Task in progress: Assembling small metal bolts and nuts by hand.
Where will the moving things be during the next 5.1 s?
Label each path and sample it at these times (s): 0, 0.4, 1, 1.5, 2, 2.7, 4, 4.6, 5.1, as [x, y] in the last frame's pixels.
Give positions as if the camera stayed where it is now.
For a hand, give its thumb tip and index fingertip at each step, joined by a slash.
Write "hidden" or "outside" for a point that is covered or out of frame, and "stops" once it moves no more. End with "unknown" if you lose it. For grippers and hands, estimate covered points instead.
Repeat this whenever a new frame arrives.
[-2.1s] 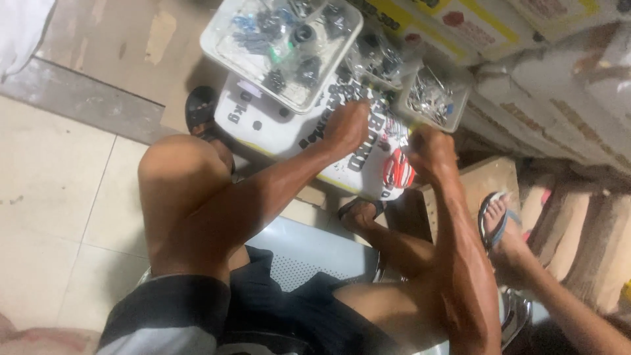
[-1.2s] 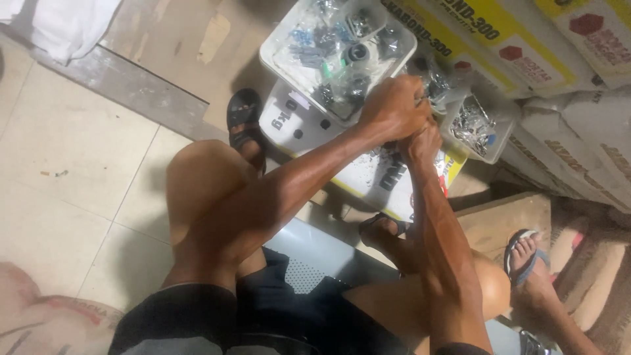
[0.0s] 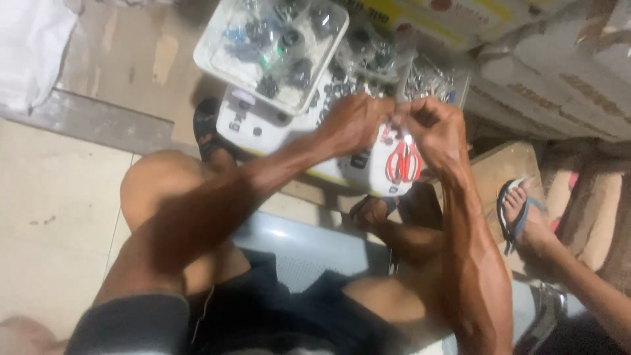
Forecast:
small silver bolt: [397, 111] [385, 104] [393, 112] [399, 125] hidden hidden hidden hidden hidden
small silver bolt: hidden hidden hidden hidden hidden hidden [381, 99] [394, 91] [409, 85]
left hand: [385, 125]/[382, 135] [377, 97]/[377, 102] [388, 106]/[387, 110] [360, 110]/[359, 117] [365, 43]/[370, 48] [367, 45]/[375, 51] [371, 98]/[367, 114] [375, 91]/[371, 103] [384, 85]/[386, 92]
right hand: [397, 120]/[394, 110] [380, 111]/[384, 100] [388, 120]/[395, 107] [398, 128]/[397, 118] [384, 118]/[378, 111] [364, 108]/[364, 107] [389, 103]/[385, 95] [404, 91]/[409, 83] [414, 85]/[411, 82]

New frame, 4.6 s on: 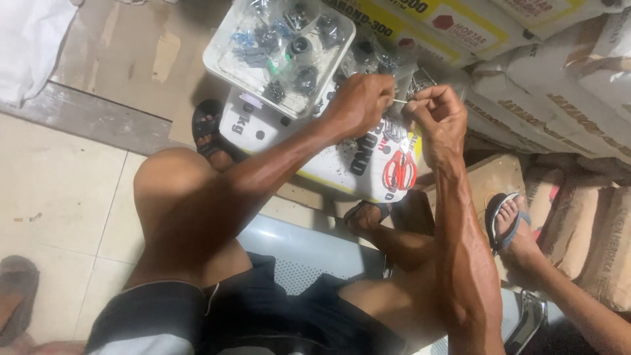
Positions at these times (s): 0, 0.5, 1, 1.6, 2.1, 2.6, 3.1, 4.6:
small silver bolt: [402, 102] [417, 97] [394, 117] hidden hidden hidden hidden hidden
left hand: [384, 100]/[379, 112] [392, 95]/[394, 102] [387, 103]/[386, 110] [378, 85]/[386, 90] [386, 58]/[388, 59] [380, 99]/[385, 80] [393, 104]/[399, 114] [385, 79]/[387, 84]
right hand: [411, 102]/[417, 94] [422, 97]/[419, 94] [398, 118]/[402, 114] [402, 125]/[395, 113] [357, 120]/[358, 129] [411, 107]/[406, 96] [417, 105]/[418, 100] [396, 133]/[392, 132]

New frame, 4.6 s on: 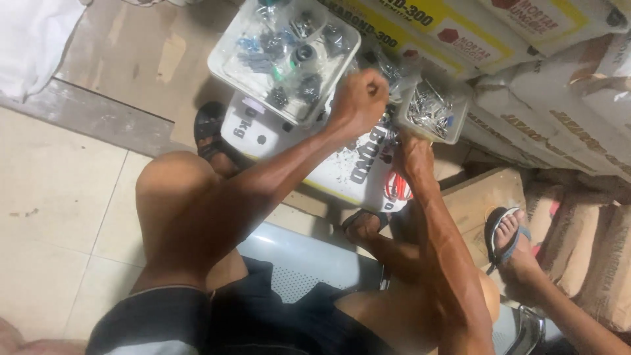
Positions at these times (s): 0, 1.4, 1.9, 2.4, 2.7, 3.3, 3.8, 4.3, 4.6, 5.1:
small silver bolt: hidden [424, 116] [393, 130] [400, 124] [394, 141] hidden hidden hidden hidden hidden
left hand: [385, 90]/[388, 95] [396, 115]/[399, 123] [382, 128]/[381, 136] [394, 118]/[392, 125] [384, 136]/[381, 140] [379, 123]/[380, 121] [387, 104]/[393, 101] [399, 100]/[401, 88] [390, 97]/[388, 93] [391, 101]/[393, 90]
right hand: [395, 144]/[391, 142] [434, 116]/[436, 104] [401, 132]/[398, 125] [400, 126]/[403, 119] [396, 149]/[396, 144] [402, 162]/[405, 160] [402, 159]/[405, 162] [369, 134]/[376, 137] [371, 137]/[376, 140] [420, 134]/[412, 132]

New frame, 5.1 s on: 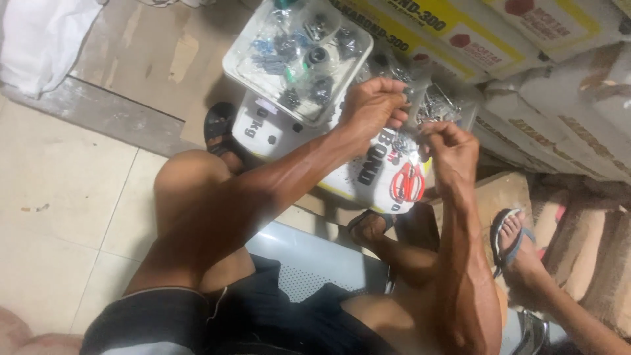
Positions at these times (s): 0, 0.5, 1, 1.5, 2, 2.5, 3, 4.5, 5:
small silver bolt: [419, 133] [432, 127] [422, 121] [412, 121] hidden hidden hidden hidden hidden
small silver bolt: hidden hidden hidden hidden hidden hidden [431, 143] [417, 123] hidden
left hand: [403, 101]/[404, 91] [412, 107]/[414, 101] [407, 108]/[415, 108] [404, 117]/[415, 127] [393, 121]/[391, 123] [365, 147]/[364, 143] [370, 132]/[368, 134] [409, 123]/[418, 118] [380, 134]/[375, 132]
right hand: [430, 134]/[423, 132] [438, 127]/[435, 125] [431, 121]/[427, 119] [415, 120]/[414, 120] [383, 135]/[393, 127] [397, 152]/[403, 140] [436, 150]/[426, 136] [419, 126]/[426, 114] [375, 128]/[377, 116]

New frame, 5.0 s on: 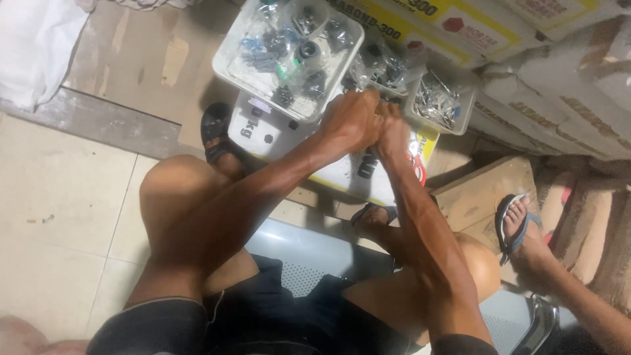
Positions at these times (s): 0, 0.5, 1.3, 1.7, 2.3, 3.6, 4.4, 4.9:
small silver bolt: hidden hidden [413, 135] [423, 133] [407, 127] [400, 114] [400, 108] hidden
small black washer: hidden hidden [362, 123] [381, 133] [382, 122] [398, 112] hidden hidden
left hand: [379, 123]/[374, 122] [360, 124]/[356, 121] [358, 131]/[355, 137] [381, 117]/[380, 117] [385, 118]/[380, 116] [393, 118]/[398, 112] [360, 144]/[360, 144] [344, 146]/[346, 143]
right hand: [375, 118]/[376, 106] [385, 127]/[385, 118] [422, 140]/[418, 133] [431, 138]/[427, 129] [419, 131]/[417, 118] [410, 121]/[409, 107] [401, 119]/[397, 110] [400, 149]/[396, 138]

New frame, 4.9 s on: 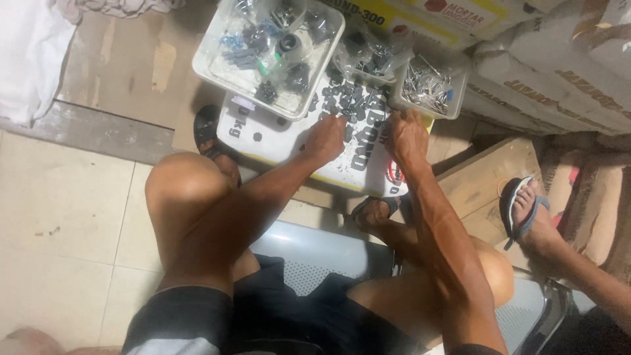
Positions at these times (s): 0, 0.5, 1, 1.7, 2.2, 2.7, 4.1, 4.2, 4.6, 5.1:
small silver bolt: hidden hidden [408, 118] [390, 110] [393, 104] [390, 89] hidden hidden hidden hidden
small black washer: hidden hidden [367, 110] [382, 104] [384, 93] [387, 91] hidden hidden hidden hidden
left hand: [336, 136]/[338, 133] [353, 131]/[351, 138] [365, 122]/[367, 113] [382, 98]/[383, 90] [378, 96]/[384, 91] [381, 91]/[389, 86] [332, 124]/[336, 124] [334, 124]/[335, 127] [341, 124]/[340, 132] [378, 97]/[379, 77]
right hand: [395, 135]/[390, 125] [396, 128]/[393, 126] [412, 123]/[410, 110] [399, 115]/[396, 108] [395, 106]/[391, 100] [393, 92]/[391, 84] [382, 125]/[381, 123] [384, 126]/[380, 124] [389, 135]/[390, 125] [431, 118]/[425, 112]

